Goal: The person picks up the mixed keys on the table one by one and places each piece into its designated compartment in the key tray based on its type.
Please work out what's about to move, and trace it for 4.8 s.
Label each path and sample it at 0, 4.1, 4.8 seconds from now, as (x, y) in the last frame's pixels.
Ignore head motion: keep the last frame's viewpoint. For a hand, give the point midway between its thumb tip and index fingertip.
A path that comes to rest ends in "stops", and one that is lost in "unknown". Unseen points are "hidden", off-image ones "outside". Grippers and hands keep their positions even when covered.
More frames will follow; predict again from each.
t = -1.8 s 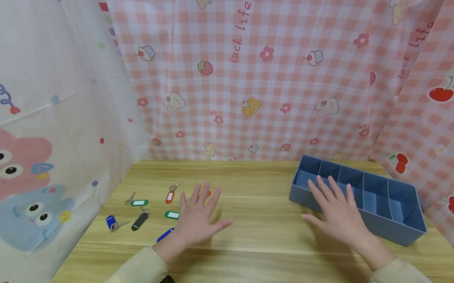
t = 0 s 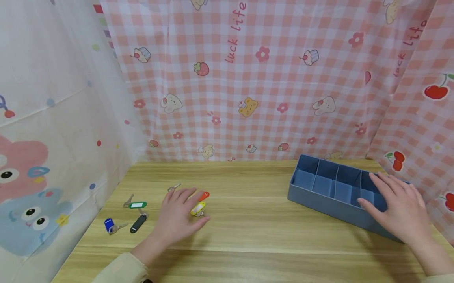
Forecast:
blue five-compartment tray: (353, 196) (337, 197) (316, 197)
left hand: (207, 202) (164, 197) (154, 199)
right hand: (356, 184) (381, 189) (358, 191)

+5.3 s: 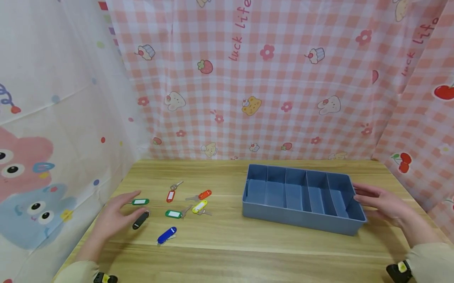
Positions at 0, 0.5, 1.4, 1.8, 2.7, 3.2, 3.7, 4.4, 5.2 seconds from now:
blue five-compartment tray: (303, 197) (288, 198) (276, 200) stops
left hand: (147, 198) (137, 200) (126, 210) (121, 216) (119, 221) (120, 221) (119, 222) (119, 221) (120, 213)
right hand: (343, 189) (330, 187) (318, 187) stops

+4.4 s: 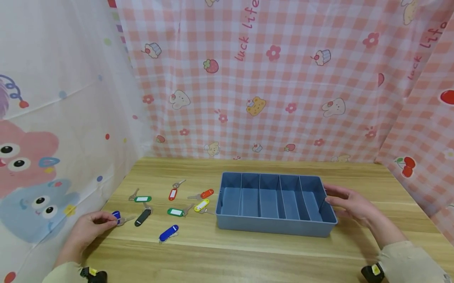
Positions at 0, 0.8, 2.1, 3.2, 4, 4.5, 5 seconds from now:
key with blue tag: (118, 218) (122, 215) (139, 207) (185, 194) (221, 196) (244, 197) (262, 201)
left hand: (121, 218) (123, 210) (139, 194) (185, 184) (222, 183) (244, 184) (264, 188)

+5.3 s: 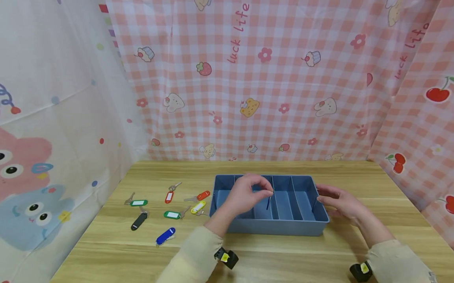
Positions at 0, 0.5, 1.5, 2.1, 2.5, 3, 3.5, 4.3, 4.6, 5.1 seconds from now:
key with blue tag: (269, 202) (284, 204) (307, 202) (309, 199) (308, 197) (304, 209) stops
left hand: (269, 189) (285, 191) (306, 188) (309, 185) (308, 183) (308, 180) (308, 180) (296, 182) (287, 180) (268, 180)

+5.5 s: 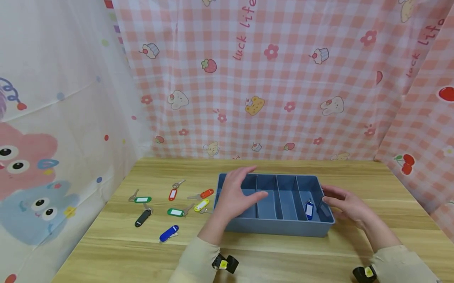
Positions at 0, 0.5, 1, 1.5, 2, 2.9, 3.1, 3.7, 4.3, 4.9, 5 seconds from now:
left hand: (259, 178) (248, 178) (236, 181) (219, 184) (204, 189) (175, 207) (173, 213) (167, 226) (167, 232) (166, 235) (166, 235)

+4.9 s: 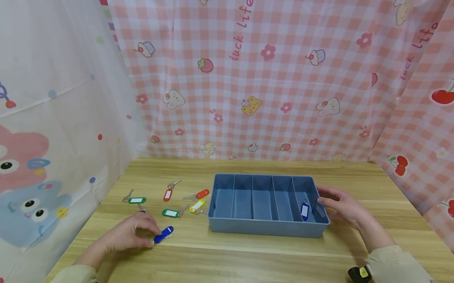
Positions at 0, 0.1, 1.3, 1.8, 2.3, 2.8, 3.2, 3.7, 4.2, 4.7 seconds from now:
key with blue tag: (164, 234) (164, 234) (165, 235) (165, 235) (165, 230) (164, 225) (158, 227) (162, 222) (168, 217) (178, 210)
left hand: (161, 236) (160, 236) (160, 237) (160, 236) (160, 230) (158, 221) (159, 215) (161, 209) (168, 205) (177, 199)

